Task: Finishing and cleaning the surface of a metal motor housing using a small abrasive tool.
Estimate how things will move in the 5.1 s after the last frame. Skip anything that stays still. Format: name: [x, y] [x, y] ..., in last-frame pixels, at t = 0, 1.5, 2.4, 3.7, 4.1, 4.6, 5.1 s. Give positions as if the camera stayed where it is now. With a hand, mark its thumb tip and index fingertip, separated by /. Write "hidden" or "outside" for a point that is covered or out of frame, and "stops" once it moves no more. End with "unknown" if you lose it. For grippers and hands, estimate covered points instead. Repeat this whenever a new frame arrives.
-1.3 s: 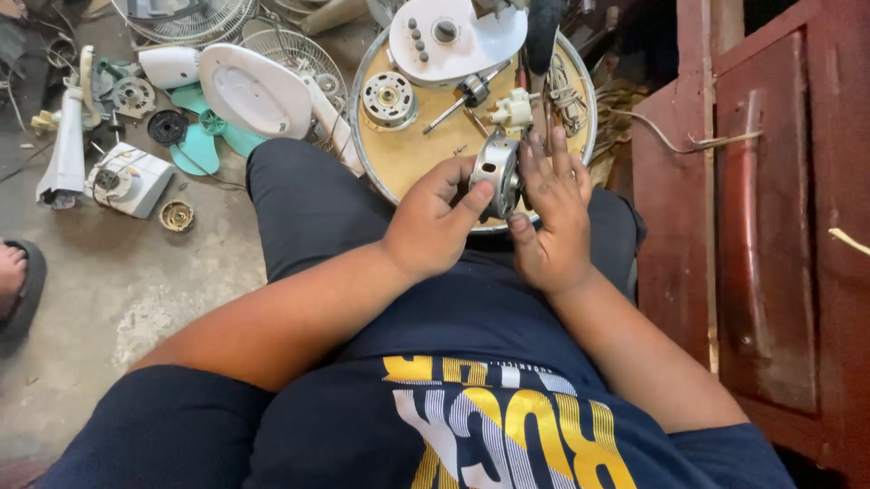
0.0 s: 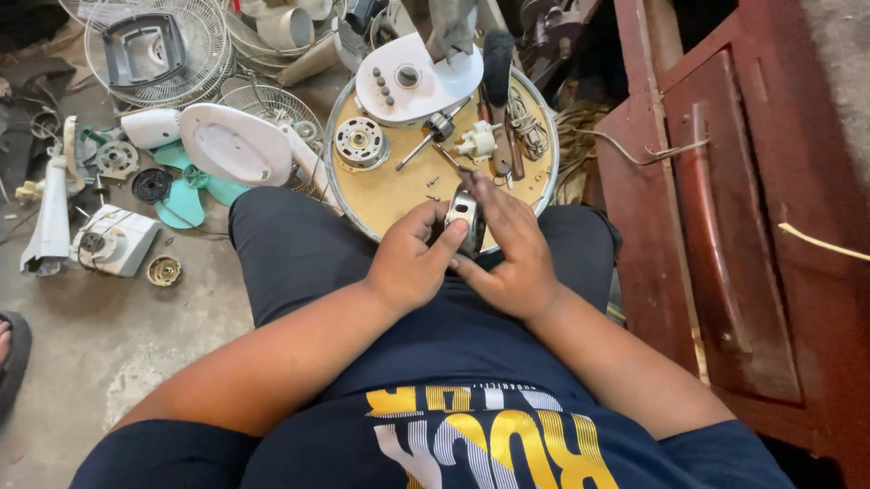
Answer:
silver metal motor housing: [465, 221] [455, 235] [448, 245] [453, 238] [452, 241] [469, 237] [468, 224]
small dark piece of sandpaper: hidden [462, 200] [472, 212] [468, 217] [472, 213] [476, 210] [479, 207]
left hand: [469, 222]/[464, 235] [473, 262]/[468, 194] [474, 280]/[470, 193] [475, 267]/[452, 185] [469, 271]/[450, 173] [478, 266]/[477, 187] [468, 222]/[470, 198]
right hand: [442, 259]/[477, 180] [458, 275]/[465, 204] [470, 295]/[467, 224] [468, 248]/[466, 224] [473, 243]/[469, 216] [474, 243]/[484, 208] [473, 220]/[485, 203]

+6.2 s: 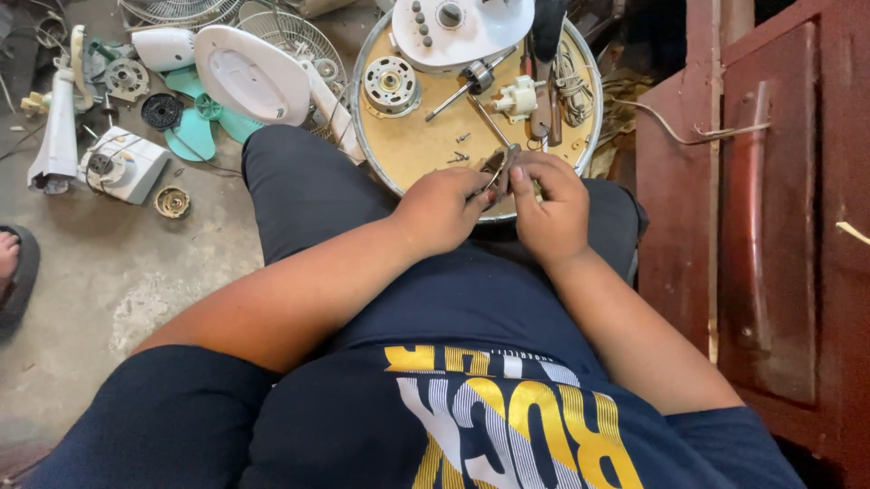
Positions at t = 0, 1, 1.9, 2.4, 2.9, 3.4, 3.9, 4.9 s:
small dark piece of sandpaper: [511, 163] [518, 155] [519, 157] [509, 153] [509, 164] [504, 165] [519, 158] [507, 188]
left hand: [487, 192]/[491, 176] [490, 191]/[492, 181] [493, 192]/[491, 180] [489, 191]/[488, 180] [491, 200]/[486, 188] [489, 198]/[487, 188] [489, 185]/[486, 173] [476, 173]/[484, 167]
right hand: [514, 166]/[511, 175] [530, 153]/[521, 158] [529, 149]/[517, 159] [508, 162]/[508, 160] [505, 169]/[505, 171] [506, 172]/[509, 173] [525, 167]/[526, 160] [509, 188]/[506, 138]

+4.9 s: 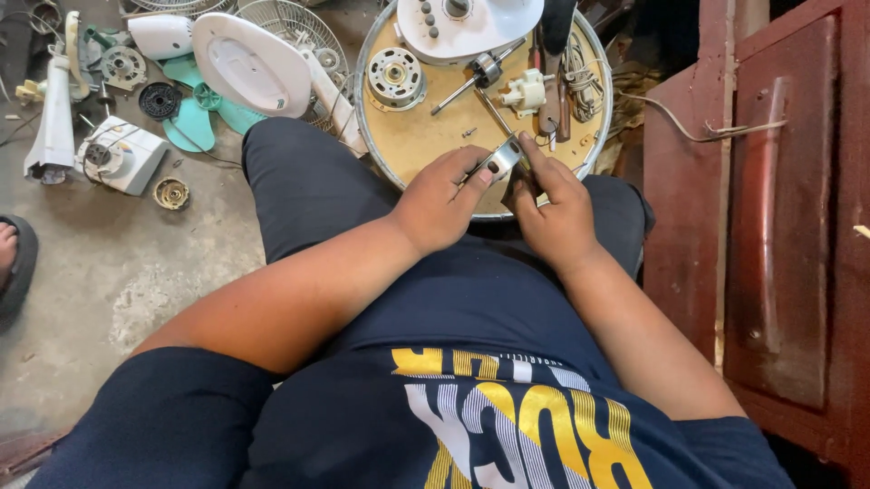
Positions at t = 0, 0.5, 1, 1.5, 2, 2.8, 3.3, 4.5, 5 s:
silver metal motor housing: [499, 162] [492, 163] [492, 164] [506, 170] [589, 103] [588, 98] [593, 81] stops
pale brass-tinted motor end cover: [396, 75] [396, 75] [396, 75] [396, 75] [396, 75] [441, 86] [480, 109] [516, 150] [521, 152]
small dark piece of sandpaper: [519, 183] [516, 185] [529, 176] [540, 167] [549, 160] [554, 147] [574, 138] [697, 237] [676, 233]
left hand: [488, 168]/[496, 162] [478, 164]/[488, 160] [489, 162]/[487, 154] [501, 171]/[503, 159] [518, 176]/[526, 151] [449, 116]/[436, 63] [463, 113]/[452, 70] [478, 136]/[481, 142] [485, 145]/[485, 152]
right hand: [521, 183]/[520, 132] [508, 191]/[509, 140] [490, 202]/[513, 144] [482, 209]/[522, 153] [572, 113]/[580, 141] [576, 122]/[587, 131] [586, 117]/[631, 68] [647, 242]/[682, 207] unknown

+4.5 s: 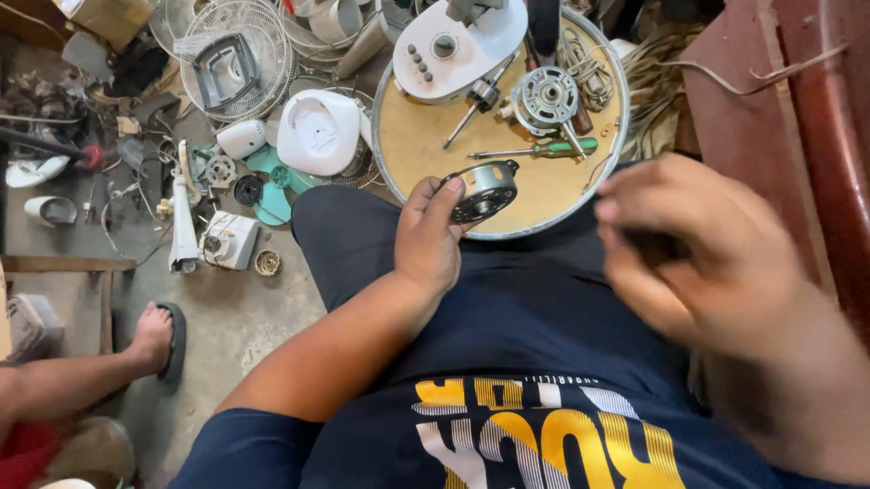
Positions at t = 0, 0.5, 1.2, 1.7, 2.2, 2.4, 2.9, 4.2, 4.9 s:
pale brass-tinted motor end cover: [483, 190] [487, 192] [500, 158] [507, 168] [503, 203] [495, 203] [496, 206] [489, 211] [489, 217]
small dark piece of sandpaper: [650, 246] [633, 243] [612, 240] [548, 146] [515, 178] [508, 184] [517, 172] [503, 196] [505, 205]
left hand: [450, 186]/[458, 188] [459, 191]/[464, 196] [518, 188]/[491, 190] [491, 172]/[503, 172] [491, 186]/[501, 208] [452, 183]/[487, 208] [454, 194]/[490, 217] [485, 196]/[492, 215] [479, 201]/[489, 218]

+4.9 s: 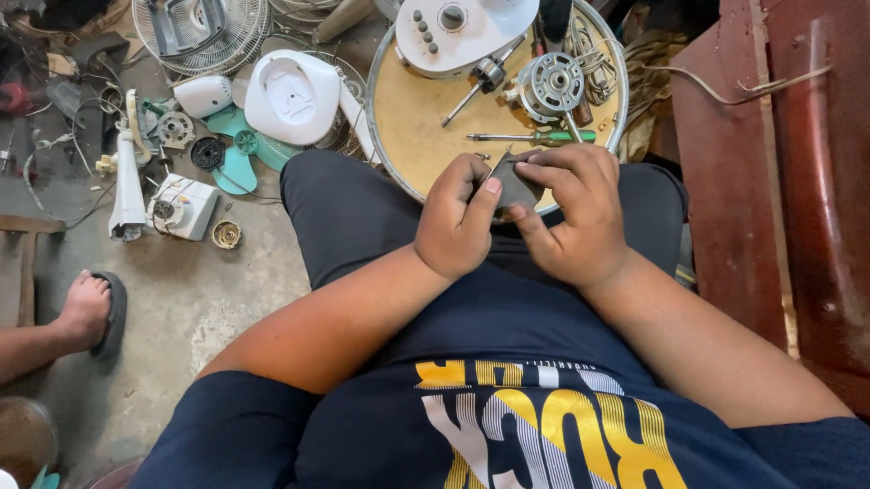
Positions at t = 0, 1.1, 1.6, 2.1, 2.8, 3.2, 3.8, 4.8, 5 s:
pale brass-tinted motor end cover: [500, 193] [504, 191] [505, 187] [500, 189] [526, 195] [547, 193] [534, 187] [509, 177] [507, 170]
small dark piece of sandpaper: [515, 183] [527, 186] [539, 183] [529, 193] hidden hidden hidden hidden hidden
left hand: [490, 176]/[494, 196] [500, 210]/[507, 198] [522, 210]/[524, 175] [515, 213]/[516, 173] [541, 238]/[539, 187] [539, 255]/[547, 177] [548, 216]/[518, 220] [514, 176]/[499, 198] [512, 178]/[501, 195]
right hand: [509, 202]/[514, 164] [505, 198]/[519, 158] [518, 200]/[524, 155] [517, 221]/[517, 168] [498, 254]/[519, 168] [542, 247]/[528, 175] [488, 264]/[513, 171] [453, 211]/[505, 167] [476, 179]/[514, 151]

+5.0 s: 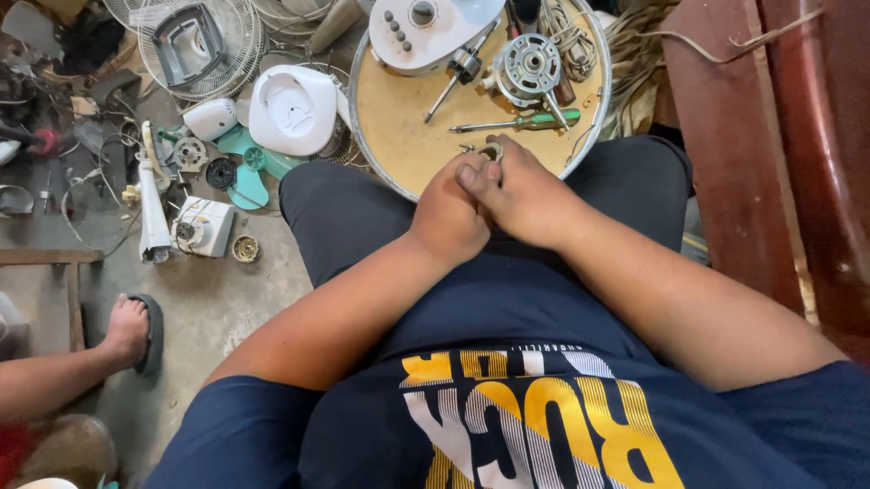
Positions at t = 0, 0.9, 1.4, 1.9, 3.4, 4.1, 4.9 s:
pale brass-tinted motor end cover: [489, 163] [507, 167] [497, 173] [485, 179] [486, 190] stops
small dark piece of sandpaper: hidden [525, 151] [520, 154] [508, 156] [511, 153] [520, 153] [524, 156]
left hand: [493, 170]/[487, 189] [503, 227]/[507, 174] [493, 201]/[500, 169] [502, 197]/[486, 172] [494, 201]/[478, 206] [509, 202]/[485, 202] [506, 201]/[482, 204]
right hand: [455, 176]/[499, 143] [482, 174]/[520, 125] [482, 191]/[511, 129] [479, 197]/[503, 149] [498, 177]/[499, 181] [532, 165]/[527, 168] [517, 160]/[532, 162]

